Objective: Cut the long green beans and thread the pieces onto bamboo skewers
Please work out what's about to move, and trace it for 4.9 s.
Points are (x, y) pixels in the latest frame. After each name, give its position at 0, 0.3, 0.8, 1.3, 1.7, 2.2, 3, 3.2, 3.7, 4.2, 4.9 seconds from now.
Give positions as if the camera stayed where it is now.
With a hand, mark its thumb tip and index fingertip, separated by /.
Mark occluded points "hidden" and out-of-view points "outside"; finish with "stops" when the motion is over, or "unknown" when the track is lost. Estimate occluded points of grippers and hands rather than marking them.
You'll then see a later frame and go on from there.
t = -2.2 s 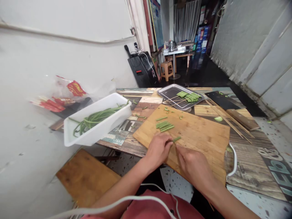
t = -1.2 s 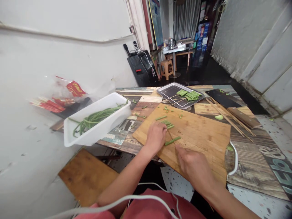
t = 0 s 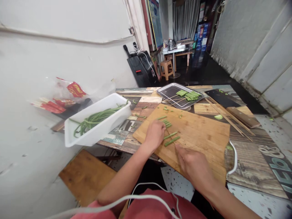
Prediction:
cut green bean piece: (167, 126) (167, 126) (168, 127) (169, 127) (170, 129) (169, 130) (169, 131) (170, 130) (171, 131) (172, 134) (170, 135)
left hand: (164, 128)/(165, 131) (163, 128)/(165, 131) (165, 130)/(167, 131) (165, 130)/(167, 131) (166, 131)/(168, 133) (164, 129)/(165, 130) (162, 127)/(164, 128) (167, 131)/(168, 132) (167, 134)/(169, 135) (169, 136)/(170, 138) (164, 129)/(167, 128)
right hand: (180, 154)/(177, 154) (180, 153)/(176, 153) (182, 154)/(178, 154) (183, 153)/(179, 154) (181, 150)/(177, 152) (181, 151)/(177, 149) (182, 152)/(177, 148) (181, 152)/(177, 148) (183, 156)/(178, 151) (183, 156)/(179, 153) (184, 155)/(178, 149)

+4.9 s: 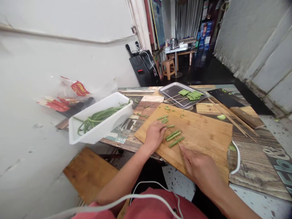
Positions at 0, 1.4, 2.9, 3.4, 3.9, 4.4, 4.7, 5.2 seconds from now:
bamboo skewer: (179, 145) (179, 145) (179, 145) (178, 144) (175, 139) (177, 139) (177, 141) (177, 143)
cut green bean piece: (177, 142) (177, 142) (177, 142) (176, 140) (174, 136) (175, 136) (174, 137) (175, 140)
cut green bean piece: (174, 136) (175, 136) (174, 137) (173, 135) (171, 131) (172, 131) (172, 132) (172, 134)
cut green bean piece: (172, 134) (173, 135) (173, 135) (171, 134) (170, 129) (171, 129) (171, 130) (171, 132)
left hand: (166, 128)/(169, 127) (165, 128)/(168, 128) (166, 128)/(169, 129) (166, 128)/(169, 130) (166, 128)/(169, 130) (161, 124)/(162, 124) (162, 124)/(164, 124) (164, 126)/(166, 128)
right hand: (186, 154)/(180, 148) (185, 154)/(180, 149) (185, 153)/(180, 149) (184, 151)/(180, 152) (181, 146)/(178, 147) (182, 147)/(178, 144) (182, 148)/(178, 145) (183, 151)/(179, 149)

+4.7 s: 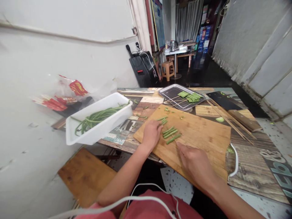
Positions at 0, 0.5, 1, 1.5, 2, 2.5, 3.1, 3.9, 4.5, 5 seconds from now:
cut green bean piece: (163, 123) (166, 126) (166, 126) (166, 126) (167, 126) (166, 127) (168, 128) stops
left hand: (162, 126)/(163, 126) (163, 128)/(165, 129) (162, 128)/(165, 129) (162, 128)/(165, 129) (163, 128)/(166, 129) (162, 128)/(167, 130) (162, 126)/(163, 126) (162, 127)/(164, 128) stops
right hand: (181, 150)/(177, 147) (182, 153)/(178, 151) (182, 152)/(178, 152) (182, 152)/(178, 152) (182, 150)/(179, 153) (180, 145)/(177, 147) (182, 149)/(177, 144) (182, 149)/(177, 147) stops

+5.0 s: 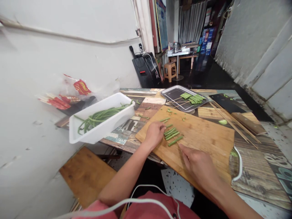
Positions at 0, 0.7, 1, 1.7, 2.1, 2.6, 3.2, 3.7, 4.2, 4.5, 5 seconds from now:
left hand: (165, 128)/(167, 129) (165, 128)/(168, 130) (163, 126)/(166, 126) (165, 126)/(168, 125) (165, 126)/(167, 127) (165, 126)/(168, 128) (164, 127)/(167, 127) (161, 122)/(164, 121) (167, 124)/(169, 124) (166, 126)/(169, 127) (167, 126)/(169, 129)
right hand: (184, 152)/(179, 150) (182, 149)/(179, 151) (181, 146)/(178, 146) (183, 150)/(178, 145) (183, 149)/(178, 146) (182, 148)/(178, 147) (182, 146)/(180, 149) stops

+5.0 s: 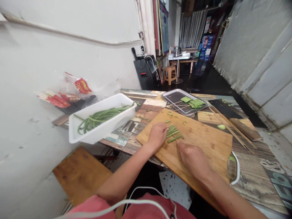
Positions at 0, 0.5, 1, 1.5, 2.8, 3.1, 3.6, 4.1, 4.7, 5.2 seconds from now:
left hand: (168, 129)/(170, 132) (172, 134)/(173, 135) (171, 134)/(172, 136) (169, 131)/(171, 133) (170, 131)/(172, 135) (168, 129)/(170, 132) (169, 129)/(171, 132) (167, 126)/(168, 129) (169, 128)/(170, 131) (167, 125)/(168, 128)
right hand: (182, 148)/(180, 149) (183, 151)/(179, 146) stops

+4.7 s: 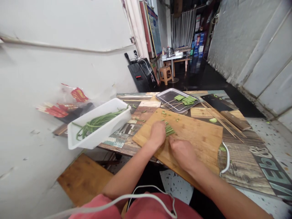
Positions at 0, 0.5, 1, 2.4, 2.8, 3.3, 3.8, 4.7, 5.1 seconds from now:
left hand: (163, 126)/(165, 129) (161, 124)/(163, 127) (161, 125)/(163, 127) (159, 127)/(162, 126) (159, 127)/(163, 127) (157, 121)/(159, 121) (158, 124)/(160, 124) stops

